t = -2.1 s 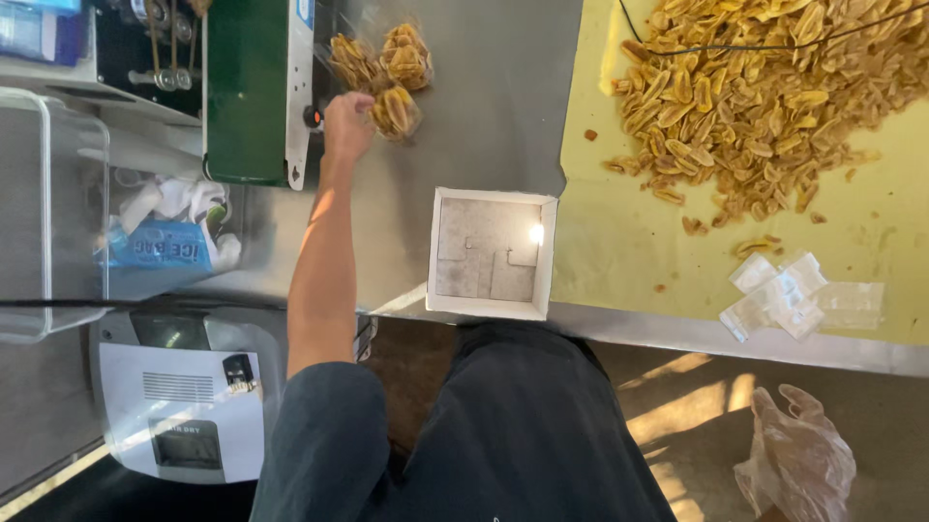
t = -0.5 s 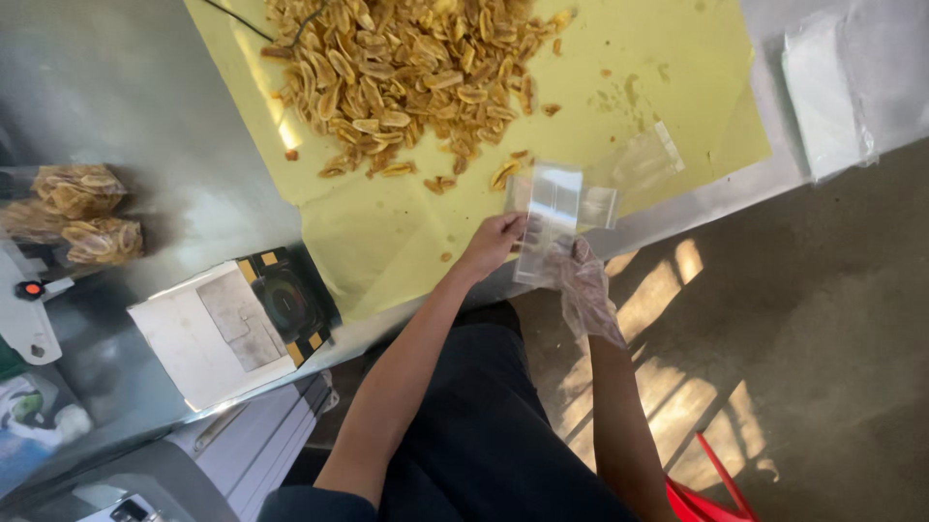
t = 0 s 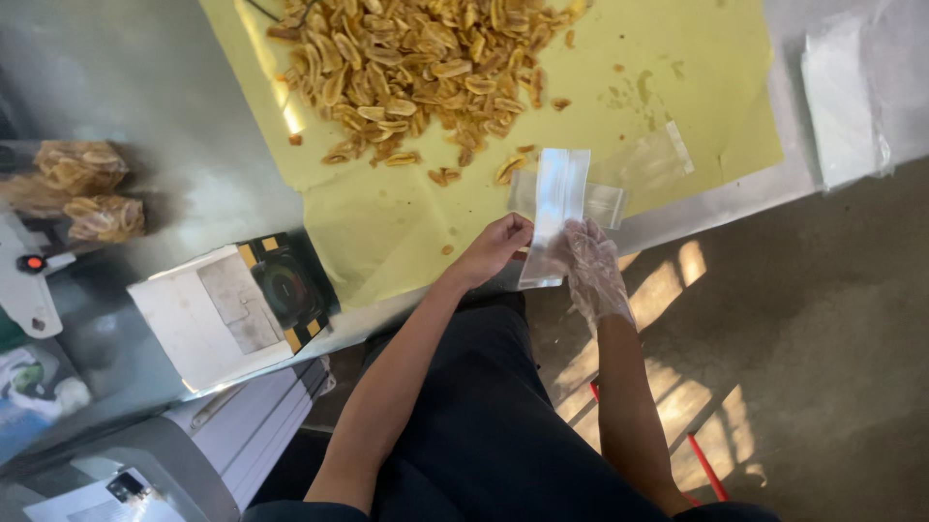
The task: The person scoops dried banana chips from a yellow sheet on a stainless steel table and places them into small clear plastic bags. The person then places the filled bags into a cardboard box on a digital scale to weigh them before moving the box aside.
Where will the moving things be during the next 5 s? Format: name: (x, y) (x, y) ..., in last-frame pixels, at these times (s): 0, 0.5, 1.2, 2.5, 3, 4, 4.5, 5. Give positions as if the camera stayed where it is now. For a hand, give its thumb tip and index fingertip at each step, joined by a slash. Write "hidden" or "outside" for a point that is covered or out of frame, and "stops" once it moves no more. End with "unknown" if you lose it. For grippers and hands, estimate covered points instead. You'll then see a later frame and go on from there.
small clear plastic bag: (552, 220) (480, 263) (498, 246) (513, 229) (470, 247) (466, 222) (488, 204) (405, 163)
small clear plastic bag: (560, 203) (578, 194) (530, 191) stops
left hand: (532, 231)/(534, 235) (477, 201)/(483, 198) (469, 227)/(488, 223) (514, 261)/(510, 248) (472, 232)/(446, 223) (454, 261)/(446, 235) (446, 245)/(460, 231) (448, 244)/(440, 181)
right hand: (569, 226)/(564, 226) (593, 198)/(607, 196) (508, 217)/(513, 210) (538, 201)/(546, 199) (470, 271)/(475, 239) (507, 226)/(505, 243) (481, 254)/(482, 255) (466, 253)/(472, 232)

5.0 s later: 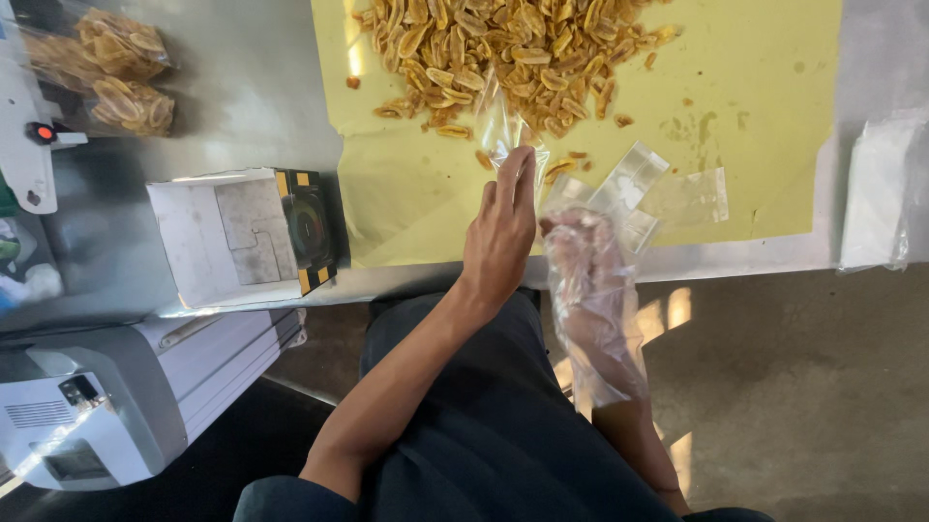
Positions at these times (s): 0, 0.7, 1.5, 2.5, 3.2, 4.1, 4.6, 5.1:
small clear plastic bag: (505, 128) (506, 90) (574, 145) (499, 187) (410, 214) (523, 86) (511, 88) (477, 115)
handful of banana chips: hidden hidden hidden hidden hidden (570, 9) (508, 65) (475, 118)
left hand: (516, 220)/(532, 154) (543, 205)/(568, 162) (579, 239)/(634, 217) (466, 220)/(487, 184) (397, 245)/(396, 211) (508, 100)/(492, 35) (494, 106)/(486, 34) (461, 140)/(443, 80)
right hand: (547, 233)/(554, 213) (555, 221)/(569, 182) (579, 166)/(584, 147) (511, 225)/(508, 225) (606, 22)/(617, 34) outside (494, 81)/(492, 21) (675, 14)/(677, 30)

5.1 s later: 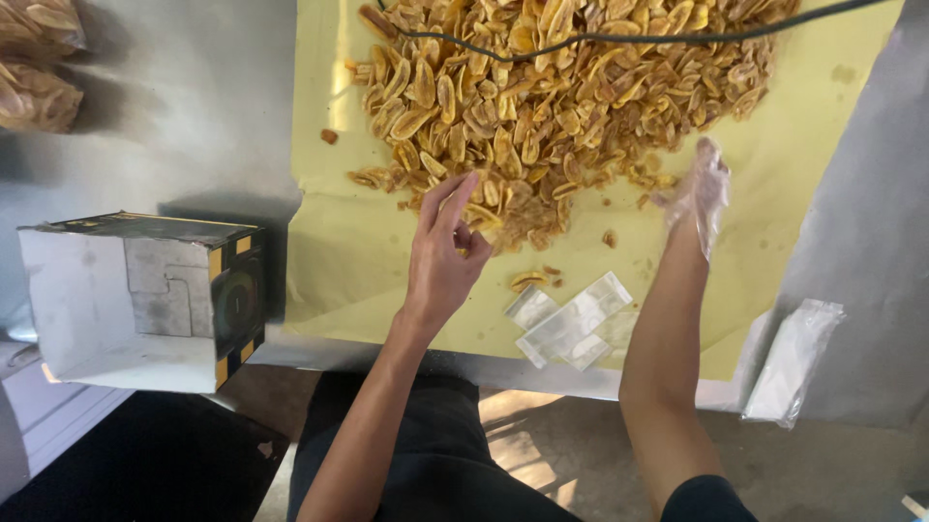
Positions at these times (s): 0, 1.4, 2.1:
small clear plastic bag: (501, 220) (547, 207) (480, 263)
handful of banana chips: (498, 223) (546, 207) (480, 266)
left hand: (475, 237)/(472, 174) (535, 226)/(536, 163) (449, 269)/(459, 215)
right hand: (713, 132)/(704, 137) (579, 207)/(595, 168) (527, 249)/(524, 246)

